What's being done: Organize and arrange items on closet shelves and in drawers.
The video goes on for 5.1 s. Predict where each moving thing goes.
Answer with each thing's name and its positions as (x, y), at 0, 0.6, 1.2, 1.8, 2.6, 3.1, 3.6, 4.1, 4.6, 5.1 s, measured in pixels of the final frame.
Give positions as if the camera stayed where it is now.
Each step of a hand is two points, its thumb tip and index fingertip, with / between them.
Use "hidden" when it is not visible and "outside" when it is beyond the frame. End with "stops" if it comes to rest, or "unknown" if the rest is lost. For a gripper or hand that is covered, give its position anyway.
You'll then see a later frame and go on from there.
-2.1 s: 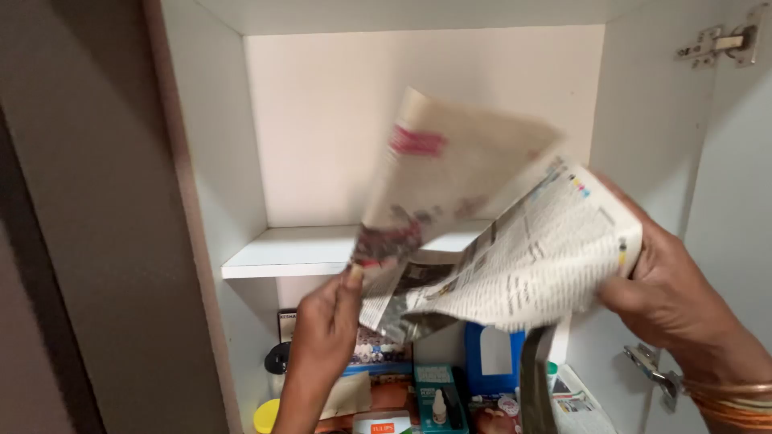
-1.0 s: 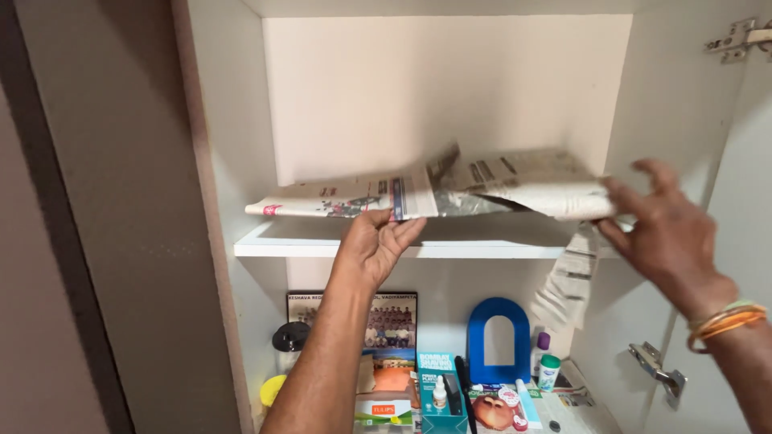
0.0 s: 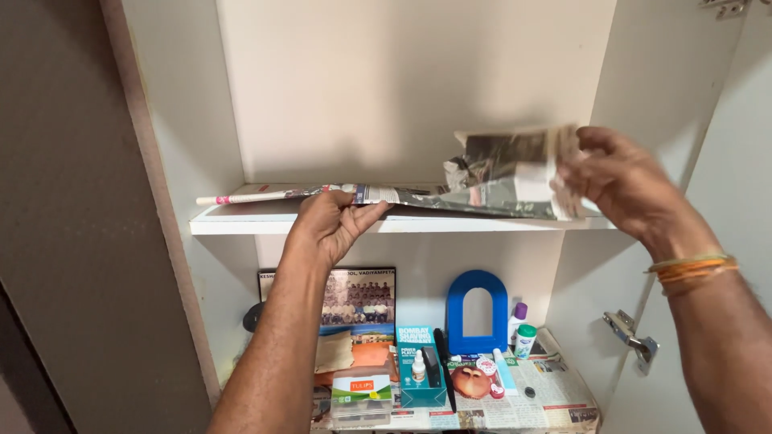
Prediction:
folded newspaper sheet: (416, 195) (430, 154) (428, 114) (412, 165) (433, 168) (428, 169) (428, 179) (431, 180) (383, 174) (425, 171)
left hand: (351, 195)/(365, 189) (304, 173)/(273, 152) (234, 88)/(220, 93) (280, 122)/(252, 116) (364, 157)/(353, 158) (358, 161)/(347, 160) (408, 178)/(390, 176) (416, 190)/(382, 184) (473, 194)/(441, 175) (437, 157)/(421, 166)
right hand: (592, 149)/(584, 127) (603, 138)/(599, 127) (611, 54)/(611, 46) (525, 132)/(543, 122) (452, 161)/(462, 163) (455, 166)/(462, 164) (458, 178)/(459, 177) (527, 147)/(547, 162) (522, 149)/(535, 161) (512, 136)/(511, 130)

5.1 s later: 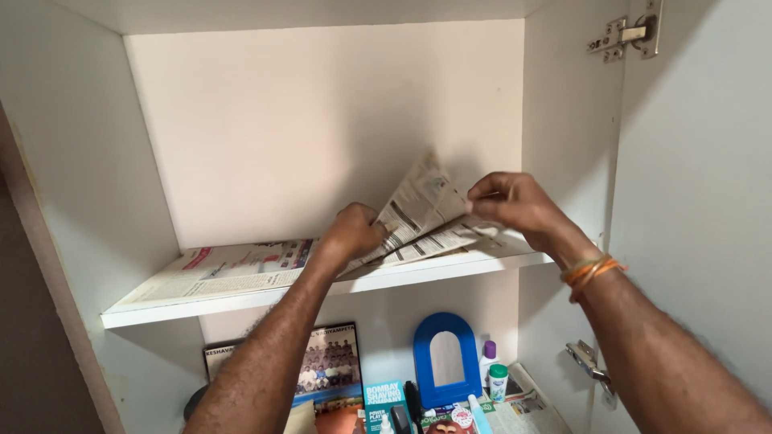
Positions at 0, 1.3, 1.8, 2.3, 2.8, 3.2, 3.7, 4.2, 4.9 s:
folded newspaper sheet: (380, 247) (378, 244) (367, 253) (361, 242) (326, 263) (351, 258) (374, 243) (375, 236) (360, 234)
left hand: (393, 227)/(377, 236) (389, 229)/(383, 223) (399, 212)/(385, 213) (369, 202)/(367, 211) (386, 212)/(388, 210) (448, 271)/(417, 269) (299, 240)/(285, 230) (302, 243)/(283, 242) (353, 267)/(321, 262)
right hand: (472, 205)/(471, 194) (501, 219)/(506, 187) (395, 229)/(379, 209) (386, 267)/(369, 252) (392, 277)/(375, 274) (456, 196)/(460, 189) (404, 229)/(416, 217) (404, 229)/(424, 227) (441, 252)/(447, 246)

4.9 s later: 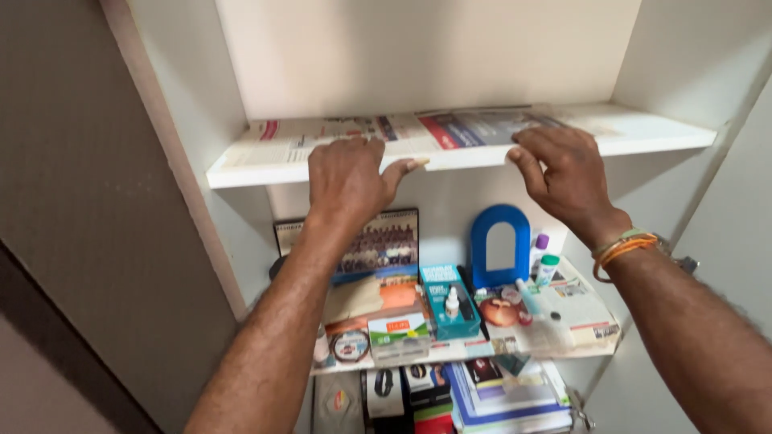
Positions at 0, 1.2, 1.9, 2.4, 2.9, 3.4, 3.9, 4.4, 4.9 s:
white plastic box with printed lid: hidden outside (459, 427) outside (445, 335) (284, 101) (231, 113) (218, 121) (240, 105)
left hand: (415, 165)/(377, 159) (509, 430)/(496, 393) outside outside (411, 367)/(406, 360) (232, 125)/(264, 137) (285, 167)/(258, 167) (282, 176)/(256, 168) (289, 179)/(260, 173)
right hand: (510, 154)/(514, 148) (512, 407)/(513, 374) outside outside (483, 350)/(481, 328) (319, 120)/(319, 82) (254, 119)/(265, 96) (247, 134)/(255, 108) (278, 101)/(286, 81)

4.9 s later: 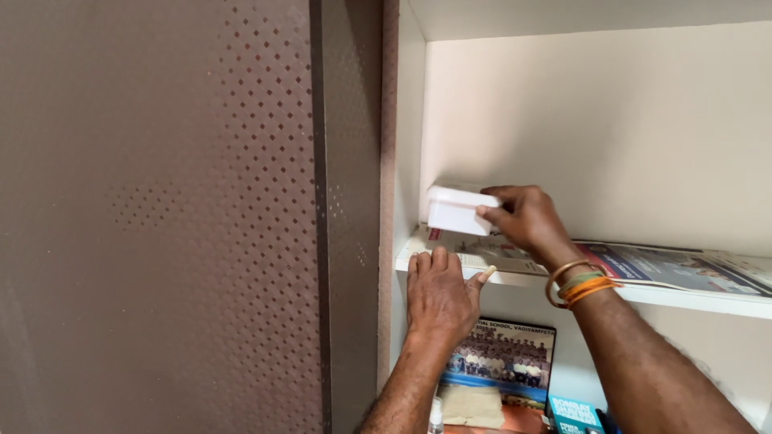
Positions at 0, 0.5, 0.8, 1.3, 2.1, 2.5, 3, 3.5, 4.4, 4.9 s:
white plastic box with printed lid: (462, 209) (442, 228) (445, 228) (455, 240) (455, 240) hidden hidden hidden hidden hidden
left hand: (484, 273)/(455, 266) (486, 284)/(458, 264) (487, 287)/(459, 267) (485, 286)/(459, 279) (654, 354)/(600, 312) outside unknown
right hand: (481, 208)/(485, 194) (462, 240)/(471, 215) (463, 240)/(462, 222) (594, 267)/(601, 280) outside/(764, 322) outside unknown

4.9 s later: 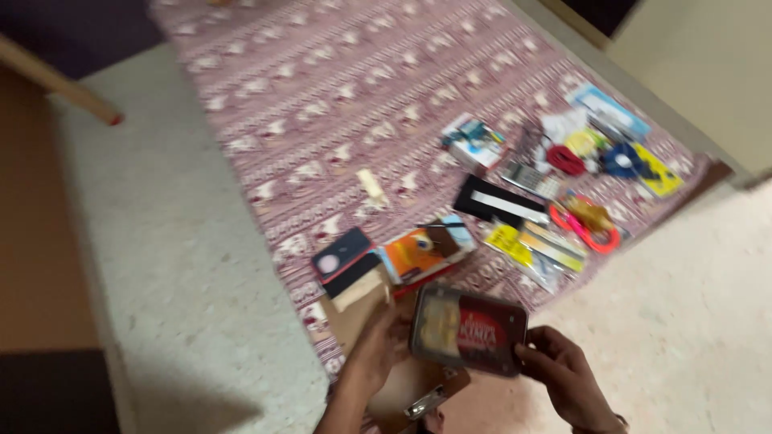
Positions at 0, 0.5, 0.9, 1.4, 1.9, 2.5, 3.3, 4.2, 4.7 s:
black plastic container of stationery: (468, 333) outside outside outside hidden hidden hidden hidden hidden
clear lid with red Kimia dates label: (469, 329) outside outside hidden hidden hidden hidden hidden hidden
yellow-handled scissors in card pack: (439, 325) outside outside outside hidden hidden hidden outside hidden
left hand: (394, 306)/(409, 309) outside outside outside unknown
right hand: (523, 351)/(516, 342) outside outside unknown

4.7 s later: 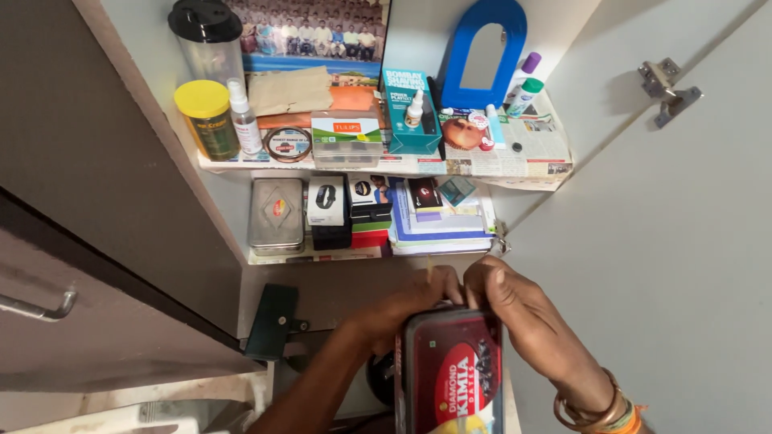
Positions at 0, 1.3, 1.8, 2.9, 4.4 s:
black plastic container of stationery: (450, 380) (455, 337) (432, 301) (330, 285) (326, 279)
clear lid with red Kimia dates label: (456, 377) (581, 366) (495, 288) hidden hidden
yellow-handled scissors in card pack: (461, 426) (456, 337) (432, 300) (371, 250) (379, 216)
left hand: (437, 274)/(455, 304) (418, 301)/(445, 304) (386, 267)/(414, 262) (293, 276)/(315, 242) (259, 285)/(289, 245)
right hand: (495, 270)/(481, 308) (652, 335)/(617, 328) (476, 227)/(473, 205) (386, 262)/(393, 251) (382, 216)/(389, 175)

